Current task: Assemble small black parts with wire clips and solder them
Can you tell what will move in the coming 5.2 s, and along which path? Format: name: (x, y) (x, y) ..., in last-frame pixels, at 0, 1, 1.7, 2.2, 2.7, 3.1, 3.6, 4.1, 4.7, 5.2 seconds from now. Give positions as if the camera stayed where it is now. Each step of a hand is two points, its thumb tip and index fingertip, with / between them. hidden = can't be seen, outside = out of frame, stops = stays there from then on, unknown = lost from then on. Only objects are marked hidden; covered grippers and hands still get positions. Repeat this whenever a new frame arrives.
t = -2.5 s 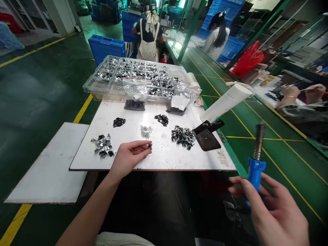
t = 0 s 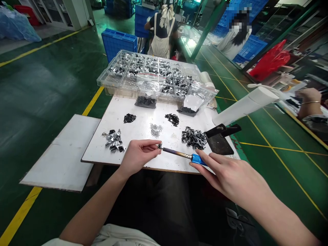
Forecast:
blue-handled soldering iron: (197, 159) (199, 163) (197, 166) (209, 162) (201, 160) (199, 160) (203, 160) (201, 161) (201, 162) (242, 172)
right hand: (196, 165)/(197, 150) (199, 169)/(200, 152) (196, 172)/(199, 157) (207, 170)/(209, 153) (201, 166)/(203, 150) (199, 165)/(201, 150) (202, 167)/(205, 150) (201, 167)/(204, 151) (203, 170)/(204, 154) (238, 172)/(243, 171)

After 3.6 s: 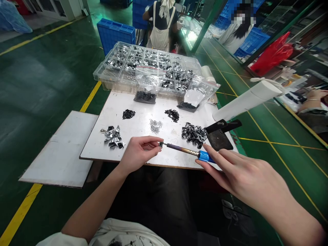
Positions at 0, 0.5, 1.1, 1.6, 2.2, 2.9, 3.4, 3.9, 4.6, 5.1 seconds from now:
blue-handled soldering iron: (203, 156) (201, 156) (202, 157) (241, 166) (228, 143) stops
small shiny metal clip: (161, 144) (161, 144) (160, 144) (161, 142) (164, 152) (165, 156) (166, 156) (161, 145) (160, 142) (159, 143)
tiny black plastic part: hidden hidden hidden hidden hidden hidden hidden (156, 112) (165, 145) (165, 145)
left hand: (163, 149)/(164, 141) (162, 148)/(164, 140) (161, 148)/(163, 141) (163, 147)/(164, 139) (166, 158)/(169, 151) (166, 162)/(170, 157) (166, 161)/(170, 156) (165, 150)/(163, 143) (164, 146)/(163, 139) (162, 139)/(161, 140)
right hand: (203, 162)/(205, 146) (202, 162)/(204, 147) (204, 165)/(205, 150) (236, 167)/(241, 165) (176, 129)/(171, 126) (136, 112)/(135, 115) (135, 115)/(134, 116) (156, 112)/(158, 113) (167, 147)/(165, 143) (166, 148)/(164, 144)

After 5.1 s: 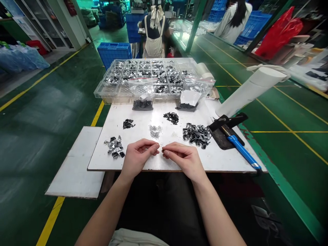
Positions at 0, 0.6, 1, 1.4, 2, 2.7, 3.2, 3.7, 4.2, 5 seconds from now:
small shiny metal clip: (157, 149) (159, 147) (160, 147) (161, 148) (162, 149) (162, 149) (164, 148) (165, 149) (163, 150) (161, 149)
left hand: (159, 145)/(159, 145) (161, 148)/(162, 143) (163, 151)/(163, 144) (163, 151)/(162, 146) (163, 153)/(164, 147) (163, 152)/(157, 145) (162, 152)/(162, 148) (161, 152)/(165, 150) (163, 152)/(163, 151) (162, 150)/(160, 148)

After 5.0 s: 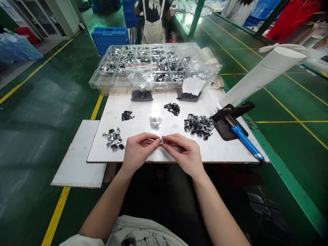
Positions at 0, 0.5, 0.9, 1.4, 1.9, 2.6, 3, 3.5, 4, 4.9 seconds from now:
blue-handled soldering iron: (237, 131) (237, 131) (237, 131) (237, 131) (237, 131) (237, 131) (237, 131) (237, 131) (237, 131) (260, 152)
left hand: (162, 141)/(161, 139) (162, 140)/(160, 139) (162, 140)/(160, 140) (164, 142)/(160, 143) (163, 141)/(162, 143) (163, 145)/(168, 141) (162, 144)/(164, 141) (163, 145)/(163, 139) (165, 146)/(166, 138) (164, 145)/(163, 136)
right hand: (163, 145)/(161, 139) (163, 146)/(160, 140) (163, 147)/(160, 141) (163, 148)/(161, 142) (163, 148)/(162, 142) (166, 145)/(166, 138) (166, 145)/(162, 139) (165, 142)/(161, 138) (164, 143)/(165, 137) (256, 157)/(258, 153)

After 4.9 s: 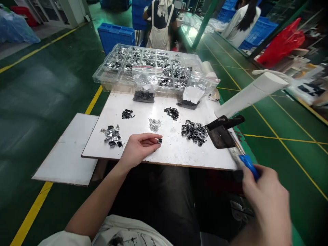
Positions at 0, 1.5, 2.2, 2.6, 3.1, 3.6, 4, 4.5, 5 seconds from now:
blue-handled soldering iron: (246, 161) (193, 156) (198, 158) (194, 160) (190, 161) (190, 162) (258, 165) (229, 140) (229, 140)
right hand: (242, 165)/(244, 162) (195, 162)/(196, 149) (200, 164)/(204, 149) (195, 167)/(200, 152) (192, 172)/(198, 158) (191, 173)/(196, 158) (245, 167)/(255, 168) (204, 145)/(204, 136) (184, 137)/(181, 136)

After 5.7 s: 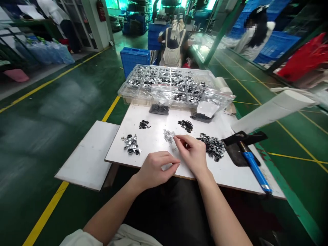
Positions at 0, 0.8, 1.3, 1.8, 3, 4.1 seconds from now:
left hand: (176, 163)/(182, 164) (143, 150)/(144, 145) (176, 152)/(175, 146) (175, 153)/(173, 147) stops
right hand: (176, 138)/(175, 140) (179, 152)/(175, 149) (176, 150)/(170, 149) (177, 149)/(172, 146) (180, 143)/(175, 142) (177, 142)/(175, 140)

